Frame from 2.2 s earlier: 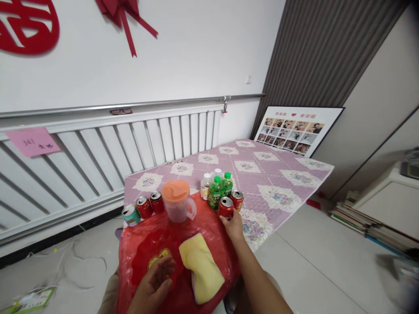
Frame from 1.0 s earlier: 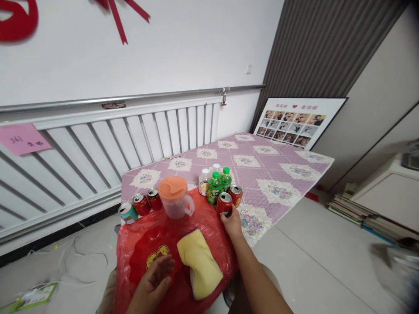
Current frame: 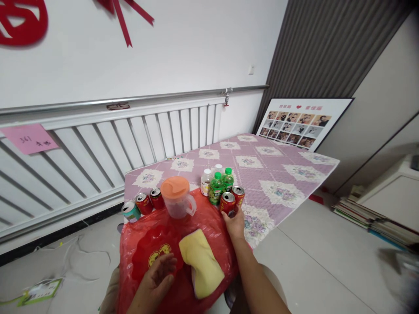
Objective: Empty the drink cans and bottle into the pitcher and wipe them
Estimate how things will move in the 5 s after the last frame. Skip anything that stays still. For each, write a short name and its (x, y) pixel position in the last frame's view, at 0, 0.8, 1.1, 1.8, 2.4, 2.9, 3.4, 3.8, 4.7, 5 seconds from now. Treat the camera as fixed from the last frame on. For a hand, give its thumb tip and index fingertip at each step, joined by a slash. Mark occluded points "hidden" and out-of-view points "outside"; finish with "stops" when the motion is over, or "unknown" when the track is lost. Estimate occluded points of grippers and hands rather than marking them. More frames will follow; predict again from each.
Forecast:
left hand: (173, 273)/(174, 257) (174, 271)/(174, 257) (174, 271)/(175, 257) (176, 273)/(176, 257) (177, 275)/(177, 259) (176, 274)/(176, 258) (174, 274)/(174, 258) (161, 284)/(163, 266) outside/(128, 300) outside/(124, 301)

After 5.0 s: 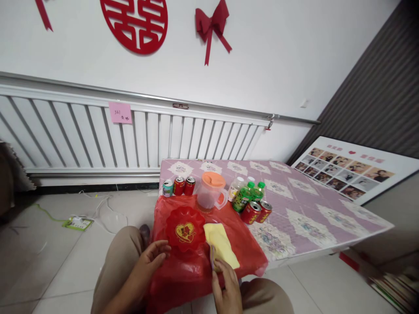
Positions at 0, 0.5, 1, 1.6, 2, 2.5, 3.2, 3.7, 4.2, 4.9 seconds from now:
red drink can with black rim: (189, 186) (189, 186) (189, 186) (189, 186) (189, 185) (190, 181) (185, 210) (183, 215) (187, 214) (187, 215)
left hand: (166, 251)/(167, 242) (159, 205)/(159, 202) (153, 189)/(151, 189) (155, 185)/(153, 185) (155, 183)/(154, 184) (158, 183)/(159, 183) (174, 203)/(176, 193) (181, 221)/(186, 205) stops

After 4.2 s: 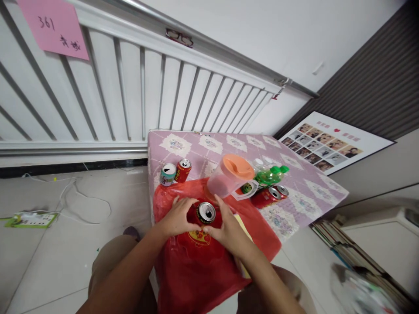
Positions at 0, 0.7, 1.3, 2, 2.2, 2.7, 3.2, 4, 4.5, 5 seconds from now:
red drink can with black rim: (204, 215) (204, 215) (203, 215) (200, 212) (197, 208) (189, 200) (193, 204) (197, 208) stops
red scalloped bowl with gold emblem: (200, 236) (200, 236) (200, 236) (199, 235) (197, 232) (195, 222) stops
left hand: (201, 230)/(201, 203) (199, 228)/(205, 204) (198, 228)/(203, 203) (196, 224)/(200, 199) (194, 219)/(194, 195) (189, 209)/(186, 188) (192, 216)/(189, 195) (191, 218)/(195, 195) (192, 219)/(194, 196) (193, 218)/(192, 193)
right hand: (206, 225)/(215, 193) (207, 225)/(212, 197) (225, 243)/(224, 235) (213, 255)/(214, 258) (212, 254)/(214, 257) (208, 240)/(208, 244) stops

